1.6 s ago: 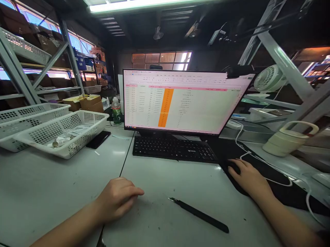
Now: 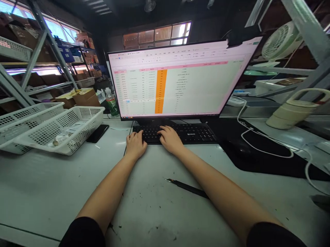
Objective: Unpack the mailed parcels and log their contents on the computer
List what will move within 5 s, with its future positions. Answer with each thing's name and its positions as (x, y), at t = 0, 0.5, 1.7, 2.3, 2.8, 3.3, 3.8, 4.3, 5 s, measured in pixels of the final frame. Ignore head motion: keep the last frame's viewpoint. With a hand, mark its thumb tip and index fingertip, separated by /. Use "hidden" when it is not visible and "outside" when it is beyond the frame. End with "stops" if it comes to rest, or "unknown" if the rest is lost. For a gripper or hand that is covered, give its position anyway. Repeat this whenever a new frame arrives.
left hand: (143, 141)/(143, 131) (149, 144)/(148, 135) (157, 146)/(153, 135) (157, 145)/(152, 134) (157, 145)/(152, 134) (156, 145)/(152, 134) (156, 145)/(152, 134) (156, 145)/(152, 134) (161, 143)/(158, 131)
right hand: (162, 136)/(157, 133) (173, 134)/(167, 128) (165, 138)/(160, 138) (163, 137)/(161, 130) stops

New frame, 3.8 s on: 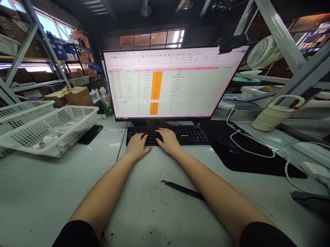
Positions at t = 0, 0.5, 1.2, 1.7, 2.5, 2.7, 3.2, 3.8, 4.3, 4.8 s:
black computer mouse: (229, 147) (229, 147) (229, 147) (229, 147) (229, 147) (229, 147) (222, 147) (223, 143) (226, 145) (229, 145)
left hand: (150, 146)/(147, 135) (150, 146)/(146, 135) (156, 144)/(153, 132) (154, 148)/(148, 135) stops
right hand: (157, 138)/(155, 131) (157, 138)/(155, 131) (157, 138)/(155, 131) (162, 135)/(157, 129) (195, 126)/(190, 121) (202, 145)/(194, 137) (212, 147)/(209, 134) (217, 141)/(217, 137) (219, 143)/(218, 140) (220, 143)/(220, 139)

